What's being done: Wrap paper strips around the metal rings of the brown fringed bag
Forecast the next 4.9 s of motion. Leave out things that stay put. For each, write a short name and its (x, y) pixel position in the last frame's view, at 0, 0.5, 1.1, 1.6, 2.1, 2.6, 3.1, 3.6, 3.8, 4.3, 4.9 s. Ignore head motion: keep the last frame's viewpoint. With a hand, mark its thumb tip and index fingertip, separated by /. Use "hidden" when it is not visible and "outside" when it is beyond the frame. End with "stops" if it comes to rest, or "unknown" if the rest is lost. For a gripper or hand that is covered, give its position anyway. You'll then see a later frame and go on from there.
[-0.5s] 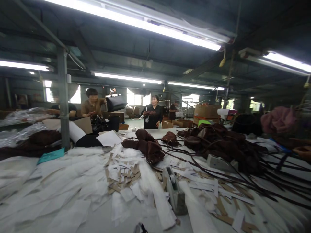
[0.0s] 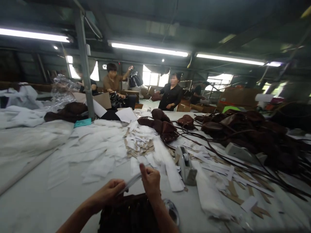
brown fringed bag: (129, 217) (125, 222) (126, 222) (125, 224) (125, 225) (126, 226) (129, 229) (127, 222) (120, 220) (122, 216) (125, 212)
left hand: (124, 184)/(124, 189) (111, 187)/(106, 196) (105, 187)/(101, 186) (107, 190)/(103, 182) (100, 189)/(99, 201) (109, 182)/(109, 179) (116, 188)/(109, 198) (113, 190)/(114, 191) (112, 194)/(113, 192) (106, 192)/(110, 186) (104, 196)/(108, 193)
right hand: (140, 164)/(145, 180) (143, 162)/(144, 177) (137, 167)/(141, 183) (137, 163)/(137, 179) (135, 167)/(137, 183) (130, 169)/(132, 185) (139, 165)/(132, 179) (133, 176)/(134, 171) (128, 177)/(126, 183) (129, 176)/(131, 172) (138, 172)/(139, 176)

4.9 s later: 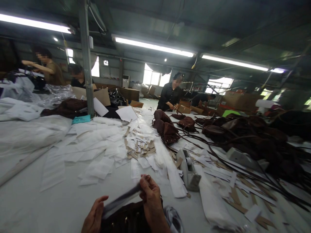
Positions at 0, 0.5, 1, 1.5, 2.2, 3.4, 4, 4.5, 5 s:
brown fringed bag: (126, 221) outside outside (121, 232) outside outside outside outside (122, 220)
left hand: (103, 201)/(107, 197) (121, 191)/(123, 186) (134, 193)/(135, 201) (120, 192)/(121, 195) (113, 184)/(114, 192) (111, 192)/(119, 191) (120, 195)/(119, 200) (122, 199)/(126, 199) (123, 182)/(124, 188)
right hand: (142, 178)/(142, 181) (143, 176)/(143, 183) (129, 182)/(126, 192) (133, 164)/(133, 172) (133, 164)/(125, 169) (122, 189)/(120, 183) (123, 195)/(119, 203) (127, 196)/(124, 200) (129, 177)/(125, 188)

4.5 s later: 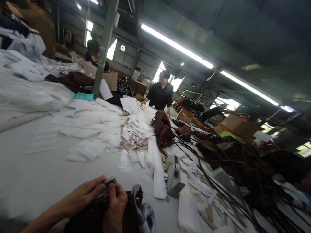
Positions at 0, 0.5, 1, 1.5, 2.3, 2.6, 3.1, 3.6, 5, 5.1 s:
brown fringed bag: (92, 220) (101, 202) (98, 182) (103, 192) (103, 202) (103, 202) (98, 205) (94, 208) (92, 208) (91, 208)
brown and white paper strip: hidden hidden hidden (138, 167) (138, 155) (109, 165) (105, 168) (101, 164) stops
narrow white paper strip: hidden hidden hidden (132, 159) (116, 155) stops
left hand: (107, 184)/(110, 184) (111, 168)/(111, 174) (106, 165)/(109, 173) (104, 164)/(106, 173) (95, 161)/(99, 167) (94, 161)/(100, 166) (95, 163)/(99, 163) (99, 168)/(101, 159) (99, 170)/(102, 173) (100, 171)/(103, 174)
right hand: (112, 182)/(108, 184) (119, 165)/(112, 174) (121, 144)/(119, 143) (147, 171)/(142, 171) (140, 161)/(140, 159) (113, 166)/(116, 168) (106, 168)/(108, 173) (105, 168)/(105, 169) (101, 174)/(102, 176) (101, 171)/(100, 173)

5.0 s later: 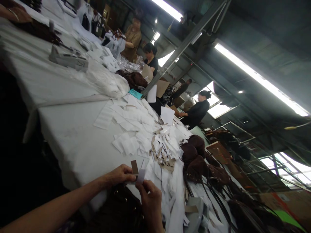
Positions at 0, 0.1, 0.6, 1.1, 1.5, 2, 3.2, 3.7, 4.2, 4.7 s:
brown and white paper strip: (138, 171) (137, 171) (137, 172) (139, 174) (140, 176) (138, 179) (134, 175) (129, 175) (135, 175) (132, 169)
left hand: (136, 178)/(135, 181) (137, 180)/(136, 183) (138, 181)/(136, 185) (134, 185)/(135, 187) (135, 183)/(134, 188) (131, 186)/(131, 191) (134, 176)/(131, 182) (133, 170)/(134, 182) (135, 167)/(131, 173) (134, 165)/(130, 171)
right hand: (137, 184)/(136, 185) (137, 180)/(136, 181) (135, 178)/(140, 167) (136, 179)/(135, 183) (138, 180)/(136, 183) (141, 183)/(140, 186) (138, 175)/(136, 178) (139, 182)/(131, 180) (144, 182)/(143, 180) (135, 173)/(131, 177)

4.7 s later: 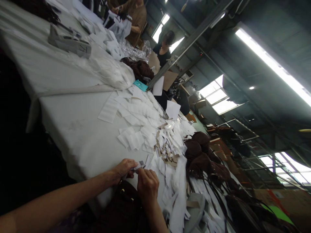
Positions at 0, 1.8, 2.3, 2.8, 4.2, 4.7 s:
brown fringed bag: (122, 211) hidden hidden (127, 227) (127, 214) (127, 215)
brown and white paper strip: (138, 166) hidden hidden (144, 175) (146, 172) (145, 172)
piece of clear tape: hidden hidden hidden outside (143, 171) (142, 171)
right hand: (141, 170)/(137, 174) outside outside outside (143, 171)/(139, 180) (143, 172)/(139, 175)

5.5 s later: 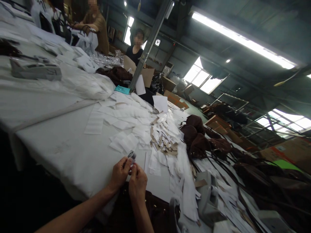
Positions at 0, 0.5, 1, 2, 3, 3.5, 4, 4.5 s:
brown fringed bag: (141, 215) (141, 215) (140, 225) outside (150, 218) (149, 223) (147, 228) outside
brown and white paper strip: (131, 159) (135, 160) (136, 166) (129, 149) (130, 155) stops
small white foam sheet: hidden hidden hidden (127, 146) (127, 146) (127, 146) (129, 146) outside
left hand: (131, 160)/(131, 165) (135, 163)/(135, 167) (139, 167)/(139, 159) (134, 152)/(131, 153) (166, 218)/(154, 219) (133, 136)/(127, 129) (134, 138)/(133, 136) outside
right hand: (135, 164)/(129, 165) (136, 165)/(136, 162) (134, 168)/(132, 168) (157, 222)/(159, 205) (165, 215)/(146, 224) unknown

